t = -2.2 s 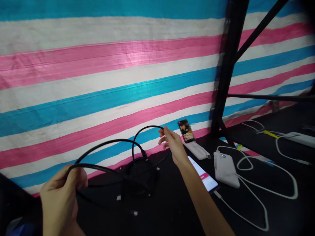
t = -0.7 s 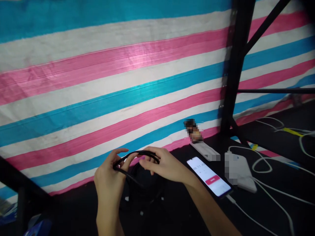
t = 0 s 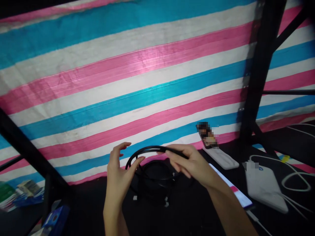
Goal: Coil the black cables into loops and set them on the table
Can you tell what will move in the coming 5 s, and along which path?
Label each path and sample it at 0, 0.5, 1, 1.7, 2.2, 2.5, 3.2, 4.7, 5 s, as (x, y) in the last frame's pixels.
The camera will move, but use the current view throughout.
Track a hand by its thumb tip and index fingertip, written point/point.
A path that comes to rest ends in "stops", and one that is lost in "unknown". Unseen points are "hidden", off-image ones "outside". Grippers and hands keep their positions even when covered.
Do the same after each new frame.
black cable: (158, 169) (151, 146) (150, 157) (158, 156) (154, 160) (141, 143) (151, 171) (155, 173) (154, 171)
left hand: (140, 154)/(131, 144) (133, 142)/(134, 160) (121, 142)/(127, 160) (141, 142)/(143, 146) (142, 145)/(140, 151) (124, 142)/(125, 147) (139, 174)/(139, 167) (142, 151)/(135, 168) (139, 148)/(132, 164)
right hand: (165, 151)/(157, 153) (166, 139)/(166, 138) (168, 136)/(157, 138) (171, 132)/(166, 130) (164, 139)/(162, 135) (160, 138)/(156, 143) (166, 166)/(162, 160) (157, 148)/(161, 161) (158, 146)/(154, 153)

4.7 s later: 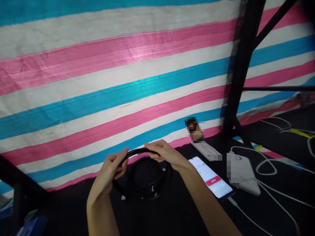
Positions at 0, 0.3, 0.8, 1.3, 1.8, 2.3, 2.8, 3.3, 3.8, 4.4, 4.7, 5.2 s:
black cable: (142, 172) (141, 169) (125, 151) (143, 136) (135, 134) (140, 142) (139, 158) (137, 165) (141, 165) (137, 164) (143, 172) (147, 174)
left hand: (128, 148)/(121, 168) (125, 146)/(117, 164) (93, 142)/(93, 164) (125, 135)/(124, 153) (116, 142)/(116, 163) (119, 138)/(119, 156) (131, 145)/(128, 154) (118, 142)/(116, 159) (121, 150)/(124, 152) (128, 148)/(127, 154) (132, 158)/(131, 159) (133, 163)/(131, 164)
right hand: (144, 144)/(149, 158) (145, 142)/(141, 150) (145, 138)/(159, 156) (172, 126)/(173, 152) (160, 128)/(164, 148) (161, 124)/(154, 134) (149, 155)/(155, 161) (149, 146)/(143, 148) (149, 138)/(142, 138) (150, 157)/(151, 161) (157, 166)/(156, 165) (160, 166)/(160, 167)

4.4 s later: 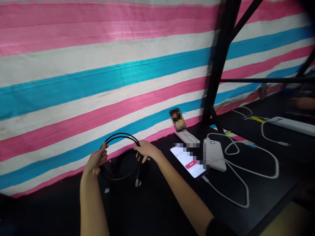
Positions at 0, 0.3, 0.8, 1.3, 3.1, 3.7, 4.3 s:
black cable: (120, 157) (128, 163) (132, 165) (134, 166) (131, 168) (133, 168) (86, 191)
coiled black cable bundle: (129, 167) (129, 167) (129, 167) (129, 167) (129, 167) (129, 167) (87, 193)
left hand: (109, 141)/(109, 148) (117, 151)/(116, 152) (118, 156)/(116, 157) (119, 158)/(117, 158) (176, 212)/(165, 193) (87, 191)/(85, 183) (102, 192)/(97, 189)
right hand: (134, 148)/(135, 152) (141, 156)/(140, 155) (145, 156)/(145, 157) (147, 157)/(146, 154) (138, 162)/(146, 156) (143, 157)/(145, 154) (130, 174)/(130, 163)

